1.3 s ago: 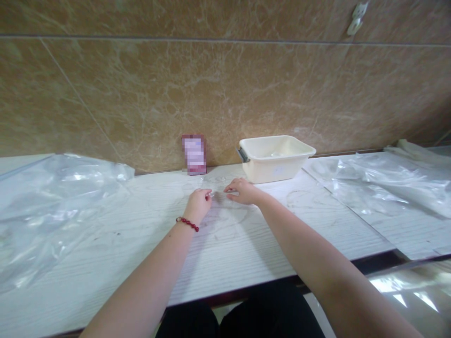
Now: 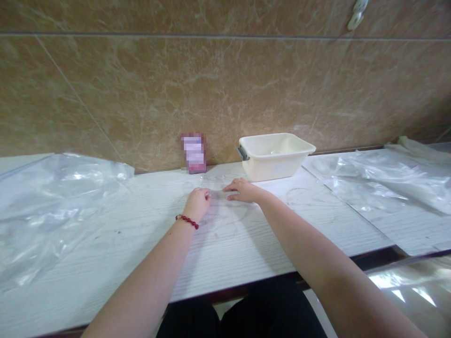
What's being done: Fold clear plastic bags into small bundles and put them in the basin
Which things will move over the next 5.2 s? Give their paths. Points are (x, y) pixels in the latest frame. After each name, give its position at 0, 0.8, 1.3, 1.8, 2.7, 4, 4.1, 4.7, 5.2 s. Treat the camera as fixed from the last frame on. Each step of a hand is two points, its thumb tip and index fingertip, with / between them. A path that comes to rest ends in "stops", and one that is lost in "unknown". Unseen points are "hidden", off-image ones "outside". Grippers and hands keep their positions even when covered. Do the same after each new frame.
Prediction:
clear plastic bag: (218, 195) (218, 194) (217, 196) (216, 195) (200, 213) (206, 203) (206, 201) (207, 192) (208, 197)
left hand: (208, 195)/(210, 191) (231, 207)/(227, 192) (225, 206)/(221, 194) (219, 204)/(215, 194) (189, 191)/(192, 187) (193, 207)/(205, 202) (196, 217)/(207, 202) (197, 198)/(201, 199) (197, 198)/(196, 192)
right hand: (228, 199)/(223, 192) (228, 200)/(223, 193) (229, 200)/(224, 191) (231, 200)/(227, 192) (214, 239)/(215, 230) (226, 213)/(222, 214) (226, 210)/(223, 210) (227, 203)/(220, 190) (222, 194)/(225, 193)

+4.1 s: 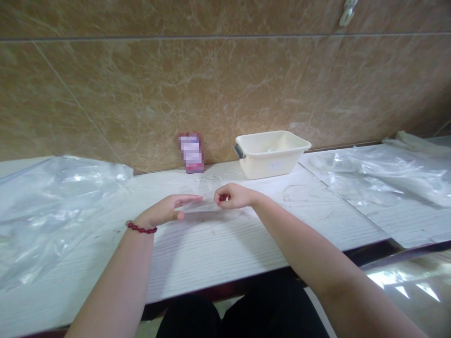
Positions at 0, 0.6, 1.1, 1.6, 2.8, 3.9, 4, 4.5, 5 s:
clear plastic bag: (202, 199) (203, 190) (205, 195) (208, 196) (201, 195) (204, 193) (205, 193) (215, 192) (218, 191)
left hand: (191, 214)/(204, 200) (194, 196)/(198, 197) (194, 196)/(194, 191) (192, 193)/(191, 185) (175, 185)/(172, 180) (186, 187)/(182, 181) (186, 188)/(183, 181) (209, 199)/(208, 189) (212, 204)/(212, 192)
right hand: (222, 207)/(219, 207) (223, 200)/(217, 188) (219, 192)/(222, 191) (225, 191)/(223, 181) (221, 197)/(222, 181) (219, 199)/(220, 182) (219, 200)/(222, 183) (228, 186)/(225, 174) (228, 183)/(226, 172)

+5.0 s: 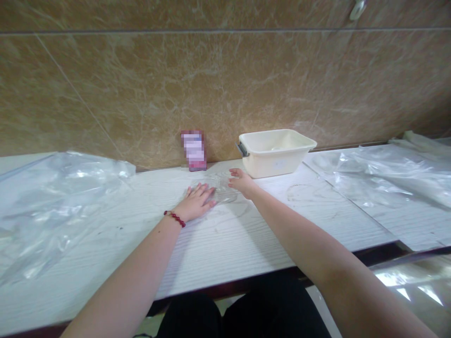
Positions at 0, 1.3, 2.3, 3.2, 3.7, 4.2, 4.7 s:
left hand: (215, 202)/(215, 190) (218, 191)/(220, 182) (211, 194)/(204, 182) (223, 204)/(217, 187) unknown
right hand: (231, 181)/(229, 170) (217, 195)/(218, 181) (217, 196)/(224, 181) (235, 203)/(231, 204) (235, 201)/(232, 204) (235, 202)/(233, 203) (234, 199)/(232, 200)

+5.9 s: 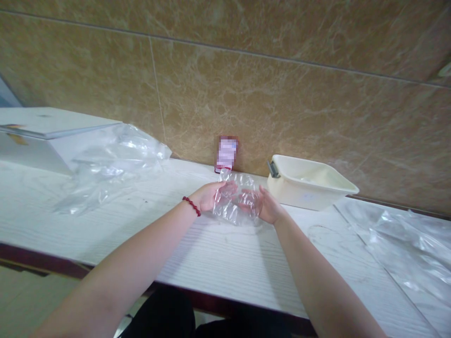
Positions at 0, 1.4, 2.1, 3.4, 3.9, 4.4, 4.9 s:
clear plastic bag: (237, 199) (239, 203) (239, 201) (237, 189) (237, 191) (237, 195) (235, 197)
left hand: (227, 184)/(234, 183) (227, 189)/(234, 180) (235, 191)/(242, 186) (228, 182)/(232, 174) (230, 186)/(233, 179) (229, 189)/(235, 182) (229, 192)/(234, 187)
right hand: (258, 186)/(244, 192) (251, 197)/(254, 198) (251, 198)/(257, 201) (246, 197)/(248, 185) (249, 195)/(252, 183) (248, 196)/(245, 192) (250, 194)/(245, 189)

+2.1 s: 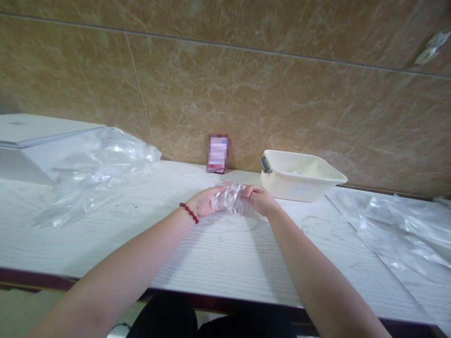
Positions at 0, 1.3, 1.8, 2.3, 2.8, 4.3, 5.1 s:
clear plastic bag: (231, 199) (229, 187) (230, 189) (230, 193) (228, 196) (231, 197) (230, 193)
left hand: (227, 190)/(234, 184) (220, 181)/(223, 172) (222, 184)/(225, 177) (221, 188)/(227, 180) (221, 191)/(227, 186) (223, 181)/(228, 186) (215, 177)/(216, 188)
right hand: (244, 195)/(249, 198) (239, 194)/(241, 182) (242, 192)/(245, 180) (241, 193)/(238, 189) (243, 191)/(238, 187) (243, 183)/(241, 190) (248, 181)/(244, 186)

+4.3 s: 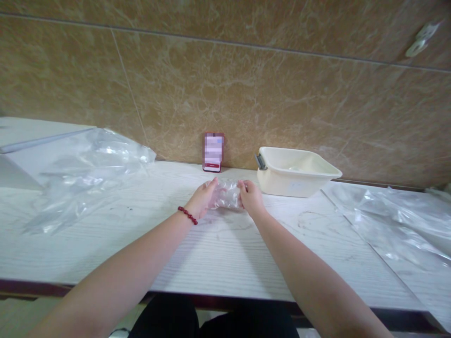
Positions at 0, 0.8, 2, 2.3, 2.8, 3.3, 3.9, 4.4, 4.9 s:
clear plastic bag: (227, 195) (226, 191) (231, 186) (222, 197) (228, 197) (249, 175) (293, 161) (283, 163) (282, 167)
left hand: (219, 180)/(223, 185) (210, 176)/(212, 187) (219, 177)/(224, 178) (219, 182)/(225, 181) (221, 185)/(229, 184) (219, 179)/(227, 180) stops
right hand: (239, 181)/(237, 188) (244, 178)/(240, 184) (234, 188)/(230, 181) (224, 197)/(222, 194) (230, 190)/(226, 190) (255, 168)/(252, 169) (291, 158)/(290, 156) (289, 164)/(287, 164) (286, 173)/(289, 173)

